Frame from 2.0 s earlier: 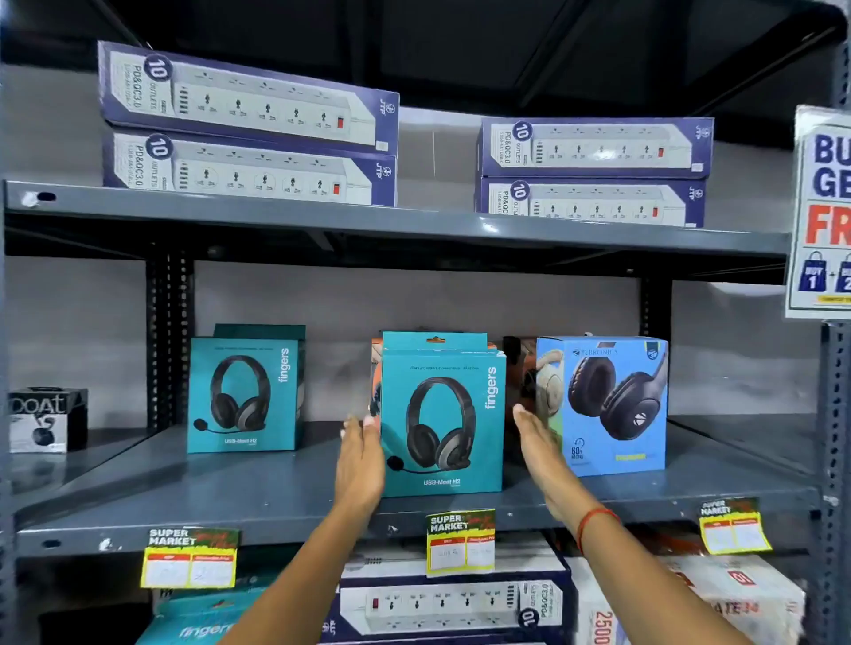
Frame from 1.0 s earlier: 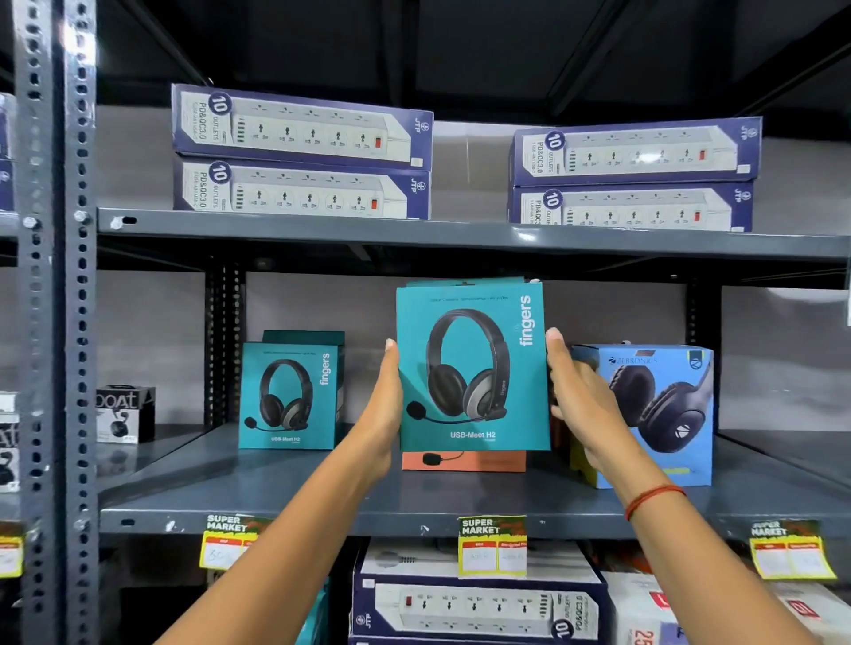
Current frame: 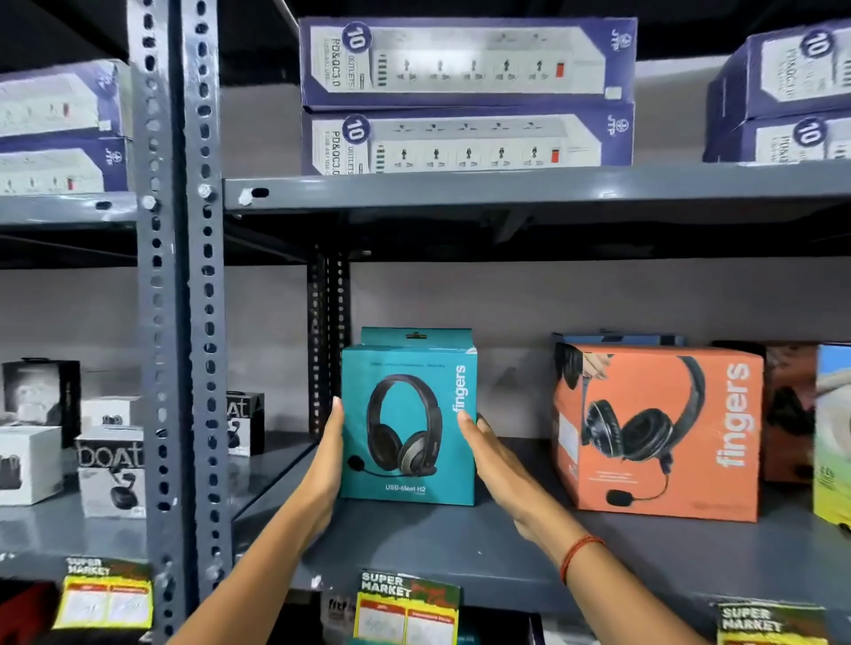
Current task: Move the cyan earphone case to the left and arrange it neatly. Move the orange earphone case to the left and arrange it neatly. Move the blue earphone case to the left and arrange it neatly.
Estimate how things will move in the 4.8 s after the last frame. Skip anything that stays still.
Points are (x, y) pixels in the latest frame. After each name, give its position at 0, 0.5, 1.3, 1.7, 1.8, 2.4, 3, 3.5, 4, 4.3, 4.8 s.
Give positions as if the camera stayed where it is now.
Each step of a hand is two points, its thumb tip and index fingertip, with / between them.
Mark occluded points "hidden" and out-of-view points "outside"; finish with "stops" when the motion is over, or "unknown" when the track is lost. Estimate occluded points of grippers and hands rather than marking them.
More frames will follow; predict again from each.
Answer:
teal Fingers headset box: (408, 423) (439, 424) stops
orange Fingers headset box: (665, 431) (665, 431) (663, 433) (704, 390) (724, 354) (640, 378) (493, 459) (476, 459) stops
blue Zebronics headphone box: (835, 436) (835, 436) (835, 436) (835, 436) (835, 436) (835, 436) (835, 436) (835, 436) (835, 436) (835, 436) outside
left hand: (342, 397)/(377, 399) (378, 345)/(353, 329) (573, 408)/(587, 429) (586, 346)/(632, 379) (591, 310)/(637, 343) (550, 341)/(549, 359) (421, 444)/(426, 453) (442, 411)/(380, 383) (837, 216)/(743, 249) outside outside/(839, 419)
right hand: (459, 412)/(462, 404) (522, 375)/(535, 358) (764, 415)/(729, 416) outside/(776, 358) outside/(798, 332) outside/(738, 341) (627, 431)/(606, 418) (686, 414)/(662, 394) outside outside outside

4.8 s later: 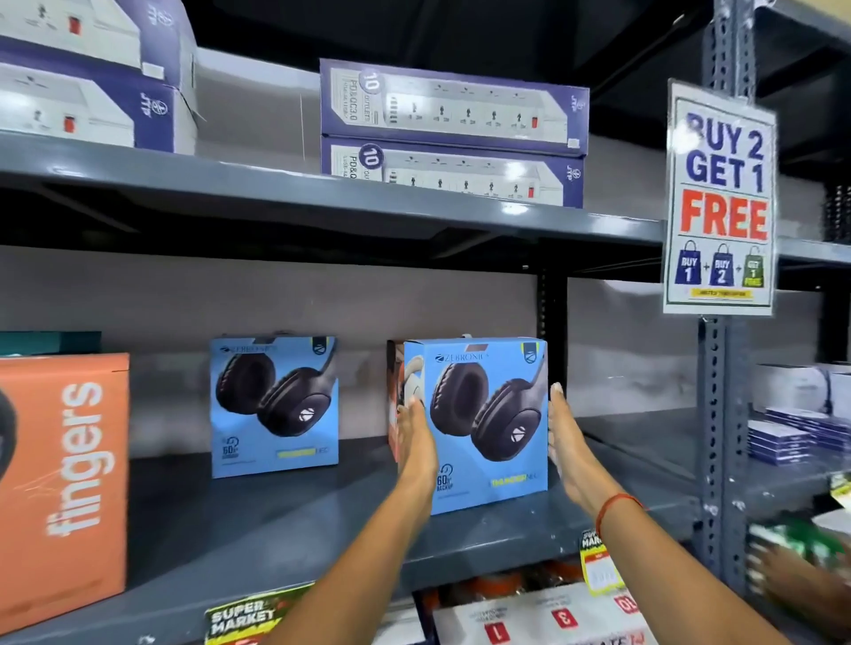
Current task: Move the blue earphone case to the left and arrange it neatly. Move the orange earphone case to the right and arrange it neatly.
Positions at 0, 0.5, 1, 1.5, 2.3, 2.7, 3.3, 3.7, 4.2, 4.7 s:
orange Fingers headset box: (56, 485) (56, 485) (56, 485) (56, 485) (56, 485) (56, 485) (44, 483) (82, 367) (329, 314) (498, 406)
blue Zebronics headphone box: (481, 424) (429, 382) (365, 361) (297, 414) (284, 429) stops
left hand: (412, 393)/(422, 402) (323, 329)/(388, 361) (256, 309)/(321, 344) (200, 381)/(231, 389) (242, 341)/(193, 318) outside outside outside (62, 263)/(154, 328) (390, 385)/(418, 400)
right hand: (551, 384)/(522, 392) (518, 319)/(487, 354) (464, 301)/(423, 348) (368, 376)/(352, 377) (377, 340)/(388, 333) (258, 242)/(272, 253) (107, 424)/(112, 434) (72, 290)/(88, 355) (385, 242)/(330, 284) (585, 365)/(530, 383)

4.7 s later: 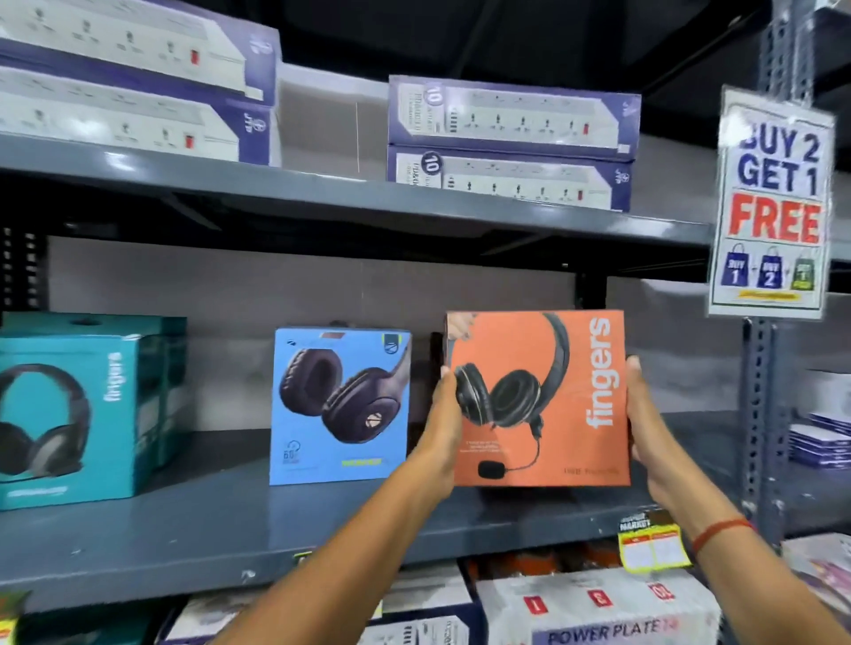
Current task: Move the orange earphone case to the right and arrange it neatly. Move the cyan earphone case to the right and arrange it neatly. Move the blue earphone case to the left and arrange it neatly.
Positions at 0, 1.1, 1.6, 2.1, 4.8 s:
orange Fingers headset box: (537, 398) (504, 410) stops
left hand: (448, 371)/(470, 387) (366, 295)/(360, 295) outside outside/(39, 384) (280, 365)/(302, 385)
right hand: (633, 358)/(578, 374) (538, 276)/(543, 259) (210, 303)/(231, 302) (171, 357)/(132, 386) (403, 355)/(383, 375)

